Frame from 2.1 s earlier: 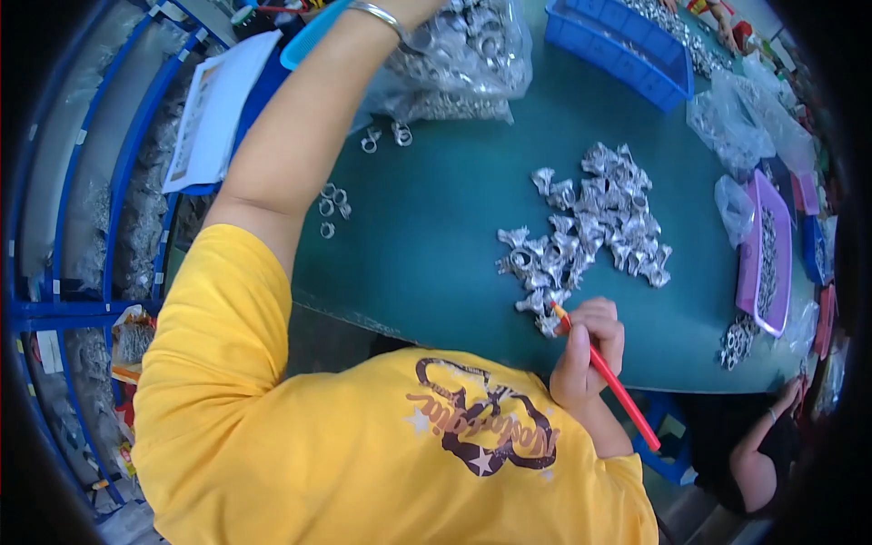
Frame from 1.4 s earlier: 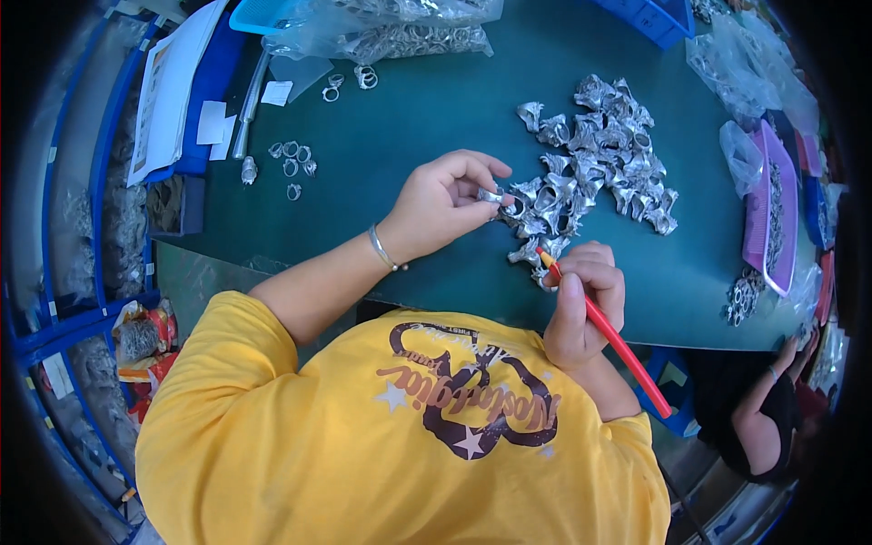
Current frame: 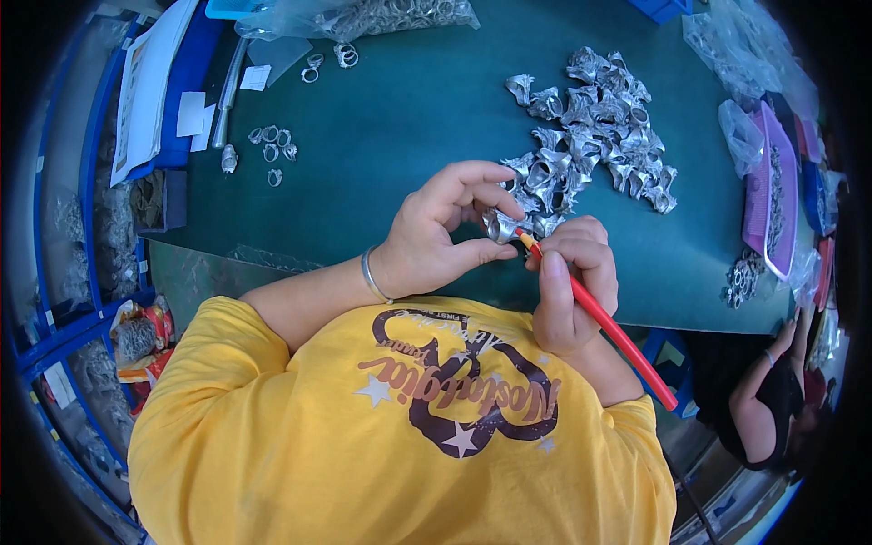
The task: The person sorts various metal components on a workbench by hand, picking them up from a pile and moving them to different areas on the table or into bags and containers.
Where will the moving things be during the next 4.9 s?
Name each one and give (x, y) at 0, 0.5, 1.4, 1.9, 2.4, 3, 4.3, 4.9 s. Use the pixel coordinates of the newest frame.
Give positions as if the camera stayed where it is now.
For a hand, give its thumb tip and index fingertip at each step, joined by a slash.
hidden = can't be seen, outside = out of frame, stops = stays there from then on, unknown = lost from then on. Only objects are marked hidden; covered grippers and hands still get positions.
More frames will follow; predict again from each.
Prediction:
red pencil: (599, 316) (598, 314) (601, 321) (603, 321) (605, 319) (612, 315) (620, 325) (613, 315)
silver metal ring casting: (501, 226) (500, 226) (498, 231) (497, 235) (505, 225) (512, 210) hidden hidden
silver metal ring casting: hidden hidden hidden hidden hidden hidden (509, 183) (470, 177)
left hand: (502, 252)/(509, 175) (502, 253)/(507, 174) (499, 255)/(504, 183) (497, 258)/(509, 187) (499, 254)/(511, 197) (497, 211)/(501, 203) (505, 214)/(498, 185) (474, 182)/(470, 167)
right hand: (541, 255)/(550, 254) (536, 252)/(544, 250) (541, 262)/(551, 262) (543, 263)/(546, 262) (563, 264)/(569, 257) (576, 257)/(579, 251) (583, 264)/(586, 262) (575, 257)/(576, 254)

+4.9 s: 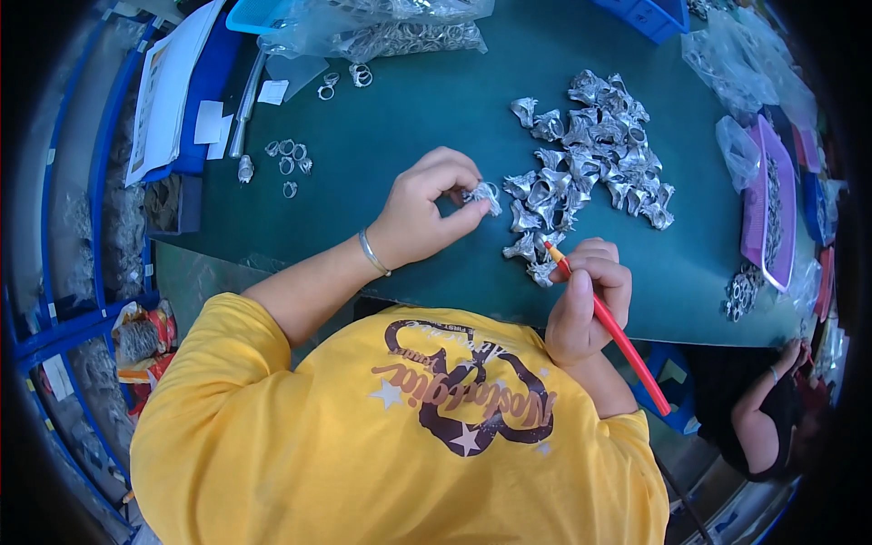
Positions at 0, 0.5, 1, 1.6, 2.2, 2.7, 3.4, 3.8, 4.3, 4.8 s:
red pencil: (609, 324) (609, 320) (599, 331) (590, 333) (589, 337) (608, 324) (620, 327) (645, 324) (656, 335) (654, 330)
silver metal ring casting: (476, 195) (473, 188) (504, 243) (497, 254) (496, 252) (502, 237) (499, 233) (487, 28) hidden hidden
left hand: (480, 200)/(476, 186) (469, 209)/(477, 185) (501, 265)/(514, 228) (501, 274)/(512, 242) (500, 281)/(507, 242) (497, 260)/(509, 225) (489, 210)/(491, 232) (479, 60)/(463, 39) outside (518, 117)/(505, 110)
right hand: (573, 270)/(574, 267) (573, 268)/(576, 263) (548, 277)/(555, 272) (531, 279)/(539, 275) (534, 283)/(542, 282) (558, 271)/(563, 267) (584, 273)/(586, 267) (610, 267)/(609, 266) (626, 277)/(623, 279) (621, 275)/(619, 274)

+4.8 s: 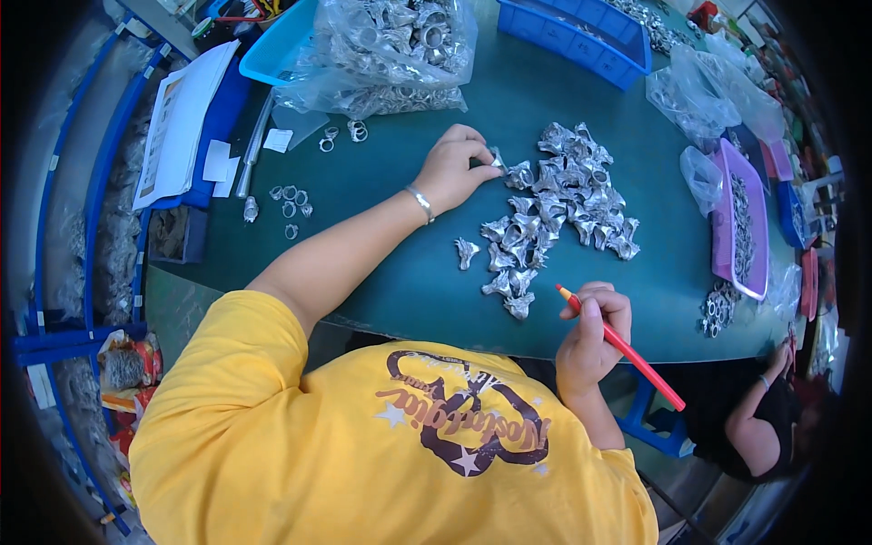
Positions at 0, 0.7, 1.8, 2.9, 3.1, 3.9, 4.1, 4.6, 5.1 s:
red pencil: (621, 345) (577, 363) (578, 362) (590, 349) (590, 349) (590, 355) (587, 353) (583, 351) (577, 354)
silver metal ring casting: (496, 161) (507, 285) (498, 288) (497, 281) (490, 280) hidden hidden hidden hidden
silver metal ring casting: (495, 229) (495, 229) (495, 229) (495, 229) (495, 229) (495, 229) (495, 229) (495, 248) (491, 280)
left hand: (496, 170)/(484, 165) (492, 306)/(501, 271) (493, 309)/(507, 275) (489, 267)/(496, 277) (487, 262)/(486, 277) outside (524, 179)/(525, 166) (495, 271)/(504, 230) (489, 302)/(501, 266)
right hand: (587, 300)/(585, 300) (529, 320)/(538, 317) (535, 318)/(544, 312) (559, 307)/(564, 299) (561, 308)/(564, 301) (559, 309)/(559, 308) (554, 307)/(555, 305) (546, 304)/(547, 302) (542, 310)/(548, 304)

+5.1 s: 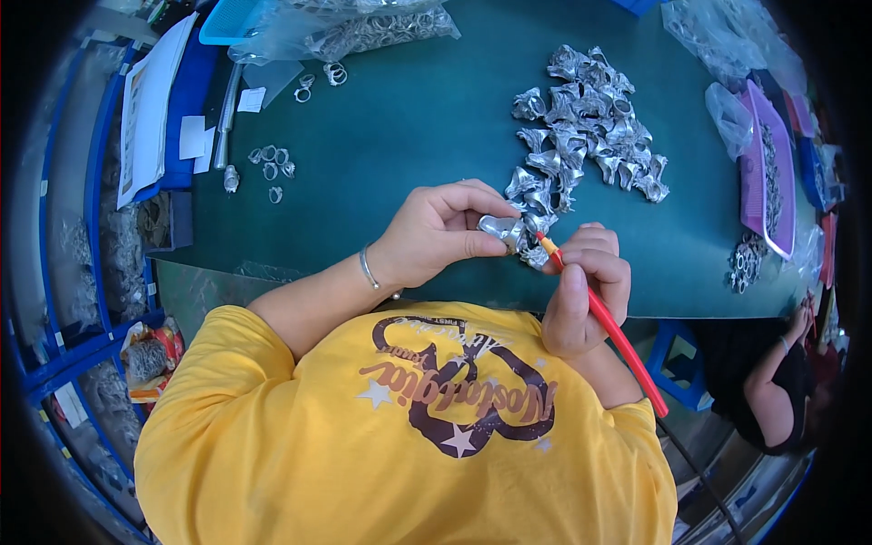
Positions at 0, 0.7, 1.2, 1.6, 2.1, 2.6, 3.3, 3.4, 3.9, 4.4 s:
red pencil: (606, 320) (604, 320) (596, 323) (589, 327) (587, 326) (597, 323) (606, 312) (608, 309) (613, 310) (616, 318)
silver metal ring casting: (501, 229) (506, 232) (495, 232) (491, 237) (489, 238) (492, 239) (495, 235) (506, 228) (486, 123) hidden
left hand: (500, 255)/(513, 211) (502, 253)/(503, 215) (501, 249)/(494, 214) (500, 256)/(494, 221) (495, 252)/(495, 222) (493, 254)/(494, 224) (498, 256)/(496, 223) (497, 253)/(496, 212) (464, 147)/(455, 142) outside
right hand: (564, 265)/(571, 258) (557, 266)/(564, 259) (541, 270)/(553, 264) (532, 269)/(542, 266) (530, 271)/(538, 267) (545, 270)/(554, 262) (548, 255)/(555, 248) (567, 250)/(570, 246) (575, 255)/(579, 247) (580, 262)/(584, 257)

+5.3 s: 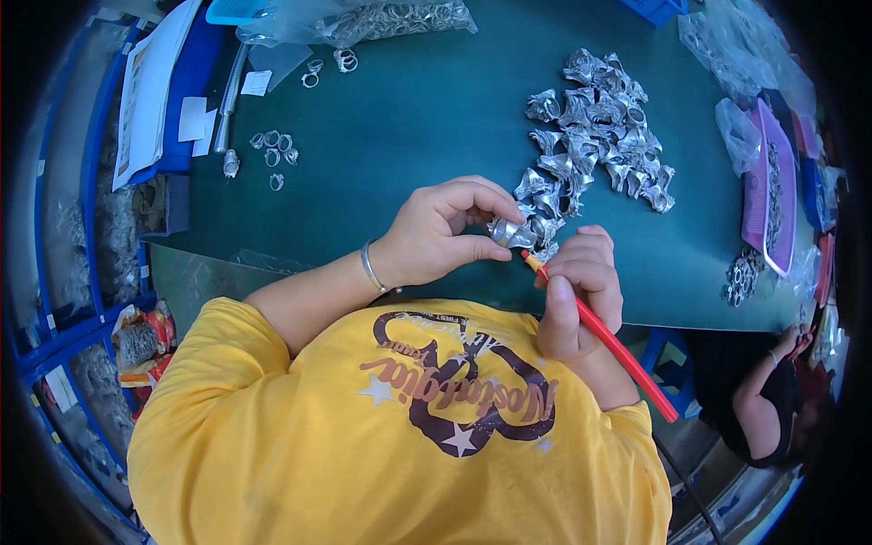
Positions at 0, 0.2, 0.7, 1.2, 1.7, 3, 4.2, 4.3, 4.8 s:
red pencil: (602, 332) (603, 334) (602, 334) (604, 331) (611, 331) (612, 350) (602, 331) stops
silver metal ring casting: (544, 106) (544, 106) (544, 106) (544, 106) (544, 106) (544, 106) (518, 225) (516, 229) (514, 242)
right hand: (557, 275)/(562, 271) (551, 279)/(559, 275) (544, 275)/(552, 270) (542, 276)/(548, 271) (574, 276)/(579, 268) (577, 291)/(583, 286) (557, 273)/(565, 265) (549, 273)/(560, 266) (549, 271)/(559, 264)

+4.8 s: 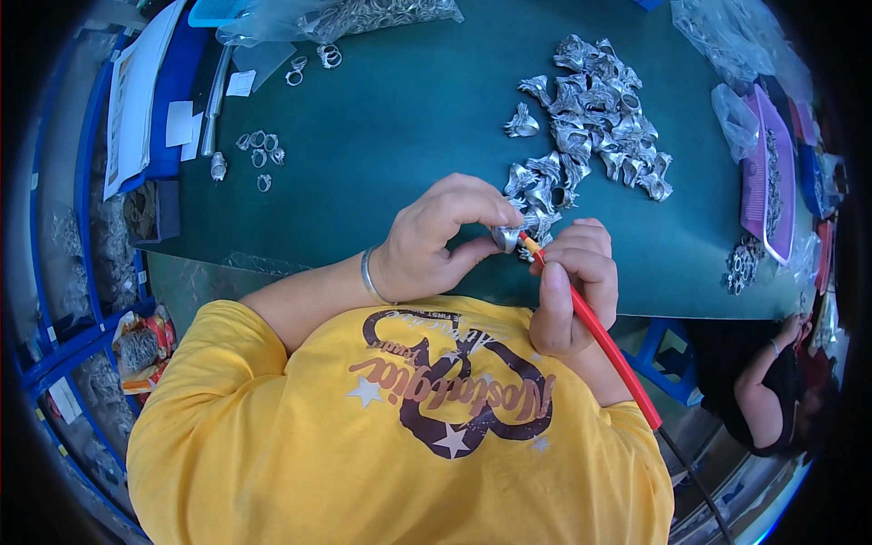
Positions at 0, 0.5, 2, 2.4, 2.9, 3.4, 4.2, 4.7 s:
red pencil: (595, 327) (590, 327) (589, 330) (592, 331) (594, 330) (604, 336) (625, 348) (626, 323)
silver metal ring casting: (505, 236) (506, 240) (504, 224) (509, 226) (496, 214) (479, 73) hidden hidden
silver metal ring casting: (520, 123) (520, 123) (520, 123) (520, 123) (520, 123) (520, 123) (520, 123) (525, 163)
left hand: (495, 240)/(503, 218) (493, 242)/(507, 223) (497, 247)/(488, 174) (498, 247)/(489, 175) (494, 233)/(495, 198) (465, 108)/(459, 64) unknown
right hand: (543, 265)/(553, 258) (536, 266)/(546, 262) (532, 267)/(541, 263) (543, 276)/(557, 267) (548, 272)/(557, 264) (565, 279)/(570, 272) (590, 285)/(595, 282) (586, 261)/(592, 258)

